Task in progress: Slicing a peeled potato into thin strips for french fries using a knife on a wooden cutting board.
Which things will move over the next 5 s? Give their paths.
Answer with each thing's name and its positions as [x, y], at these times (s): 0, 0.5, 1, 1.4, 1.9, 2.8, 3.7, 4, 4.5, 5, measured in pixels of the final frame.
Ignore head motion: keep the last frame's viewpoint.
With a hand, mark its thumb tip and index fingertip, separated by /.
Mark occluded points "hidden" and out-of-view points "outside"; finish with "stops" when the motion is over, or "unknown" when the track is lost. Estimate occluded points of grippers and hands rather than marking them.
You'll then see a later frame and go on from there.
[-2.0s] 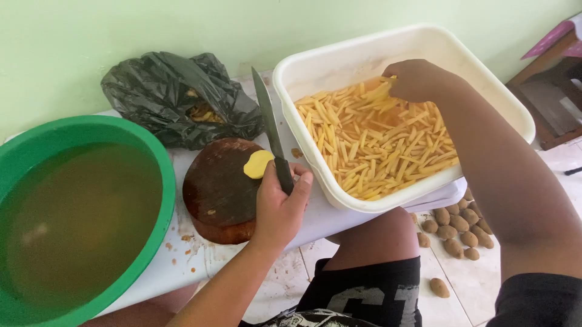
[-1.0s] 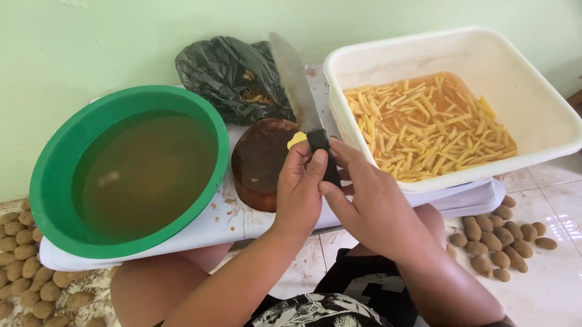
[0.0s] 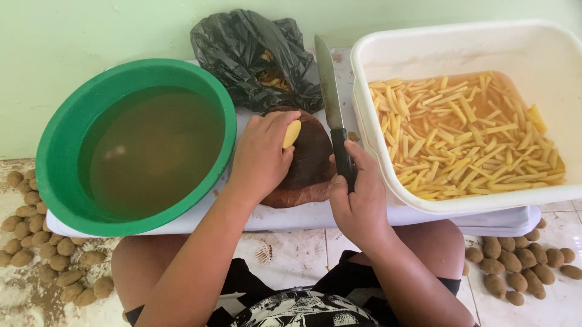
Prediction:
black-handled kitchen knife: [335, 118] [324, 124] [331, 124] [327, 125] [323, 166] [316, 170] [316, 173] stops
peeled potato piece: [290, 134] [286, 133] [287, 147] [301, 157] stops
left hand: [289, 147]/[297, 113] [296, 151]/[281, 118] [288, 148]/[299, 127] [294, 167]/[306, 151] [297, 171]/[301, 158] [299, 167]/[301, 154] [302, 166]/[296, 152] [294, 166]/[293, 154] stops
right hand: [344, 176]/[351, 143] [335, 175]/[340, 141] [338, 177]/[348, 137] [339, 178]/[343, 137] [339, 214]/[335, 177] [333, 226]/[328, 186] [335, 224]/[330, 189] [326, 222]/[325, 183] [329, 222]/[323, 186] [337, 229]/[324, 191]

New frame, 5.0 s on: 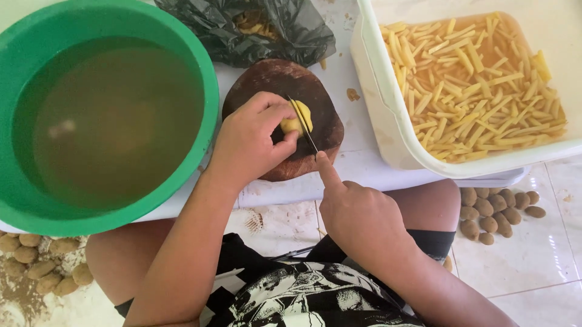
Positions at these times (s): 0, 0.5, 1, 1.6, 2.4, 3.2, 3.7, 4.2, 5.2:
black-handled kitchen knife: [309, 138] [307, 132] [317, 149] [314, 144] [307, 139] [312, 142] stops
right hand: [340, 199]/[324, 159] [332, 188]/[322, 146] [345, 209]/[336, 165] [335, 193]/[328, 149] [331, 201]/[320, 157] [331, 197]/[328, 153] [329, 202]/[324, 156] [329, 204]/[321, 159] [332, 200]/[324, 160]

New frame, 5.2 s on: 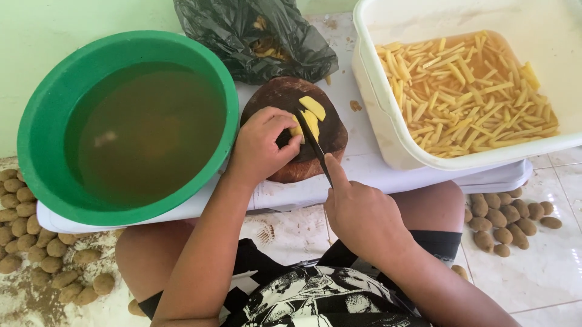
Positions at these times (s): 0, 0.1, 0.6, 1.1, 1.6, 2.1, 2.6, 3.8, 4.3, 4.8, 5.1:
black-handled kitchen knife: [317, 149] [317, 146] [313, 147] [311, 148] [311, 150] [315, 157] [314, 152] [312, 156] [310, 152] [303, 151] [304, 153]
left hand: [302, 132]/[295, 129] [302, 132]/[296, 129] [301, 132]/[294, 127] [298, 131]/[292, 128] [297, 130]/[293, 127] [298, 132]/[293, 128] [298, 134]/[292, 125] [288, 143]/[284, 128] [283, 143]/[284, 135] stops
right hand: [337, 196]/[330, 162] [336, 190]/[330, 157] [333, 194]/[326, 159] [331, 198]/[322, 160] [331, 201]/[323, 164] [338, 204]/[332, 170] [336, 196]/[332, 162] [332, 192]/[326, 160] [334, 193]/[327, 159] [330, 194]/[318, 159] [333, 194]/[320, 161]

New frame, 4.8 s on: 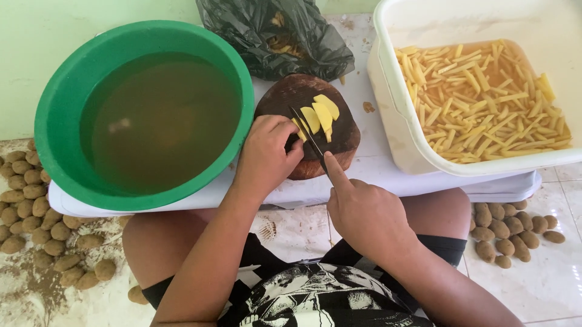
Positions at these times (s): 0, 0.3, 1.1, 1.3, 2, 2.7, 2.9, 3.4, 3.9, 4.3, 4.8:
black-handled kitchen knife: [316, 149] [316, 151] [311, 149] [311, 149] [312, 148] [327, 145] [330, 147] [324, 148] [324, 151] [322, 150] [321, 147]
peeled potato piece: [309, 122] [310, 122] [311, 120] [310, 120] [310, 119] [321, 115] stops
right hand: [341, 193]/[330, 158] [343, 194]/[332, 160] [335, 191]/[326, 158] [336, 190]/[327, 158] [336, 190]/[327, 158] [350, 187]/[343, 150] [351, 183]/[345, 150] [344, 183]/[336, 152] [342, 186]/[336, 156] [345, 186]/[338, 155] [343, 185]/[334, 152]

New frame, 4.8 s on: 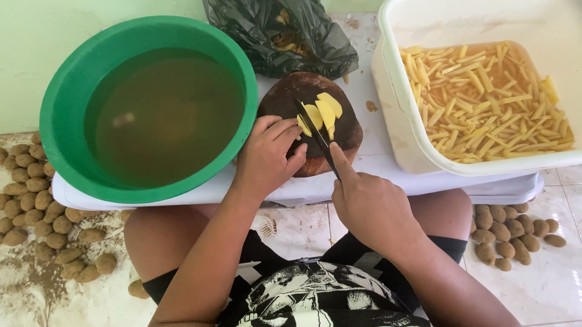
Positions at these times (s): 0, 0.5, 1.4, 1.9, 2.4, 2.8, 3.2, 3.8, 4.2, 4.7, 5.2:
black-handled kitchen knife: [323, 145] [319, 146] [336, 144] [335, 146] [334, 149] [333, 146] [336, 143] [338, 142] [335, 143] [340, 145] [333, 150]
left hand: [309, 143]/[302, 130] [308, 143]/[302, 131] [304, 145]/[308, 119] [307, 144]/[300, 129] [306, 144]/[300, 131] [303, 145]/[301, 133] [302, 146]/[301, 135] [309, 147]/[305, 126] [307, 146]/[300, 118] [301, 134]/[310, 126] [290, 139]/[291, 127]
right hand: [344, 183]/[336, 150] [344, 187]/[334, 154] [359, 185]/[352, 149] [358, 189]/[353, 153] [356, 190]/[351, 155] [355, 187]/[350, 152] [358, 182]/[353, 149] [360, 183]/[355, 149] [364, 181]/[350, 148] [374, 184]/[358, 153] [356, 177]/[351, 156]

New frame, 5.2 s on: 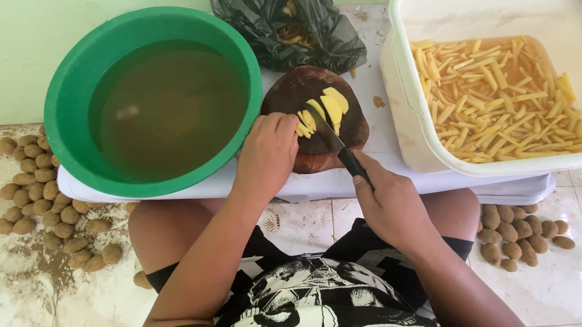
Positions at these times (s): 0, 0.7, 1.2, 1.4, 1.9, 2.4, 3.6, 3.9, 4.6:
black-handled kitchen knife: [338, 147] [330, 149] [333, 147] [351, 139] [555, 120] [552, 118] [395, 142] [358, 139] [333, 148]
small bunch of potato strips: [305, 124] [303, 121] [309, 116] [320, 103] hidden hidden hidden hidden hidden
half-moon potato slice: [316, 109] [316, 109] [316, 109] [316, 109] [316, 109] [323, 118] [308, 117] [305, 138] [299, 132]
left hand: [294, 135]/[296, 122] [299, 130]/[300, 119] [296, 124]/[306, 122] [305, 111]/[314, 112] [444, 86]/[475, 74] [306, 115]/[321, 115] [298, 120]/[306, 114] [297, 115]/[299, 126] [306, 149]/[301, 132]
right hand: [361, 175]/[357, 153] [361, 176]/[346, 158] [366, 179]/[347, 157] [384, 177]/[362, 150] [567, 175]/[577, 140] [557, 187]/[565, 147] [426, 190]/[433, 156] [384, 179]/[382, 155] [354, 183]/[347, 159]

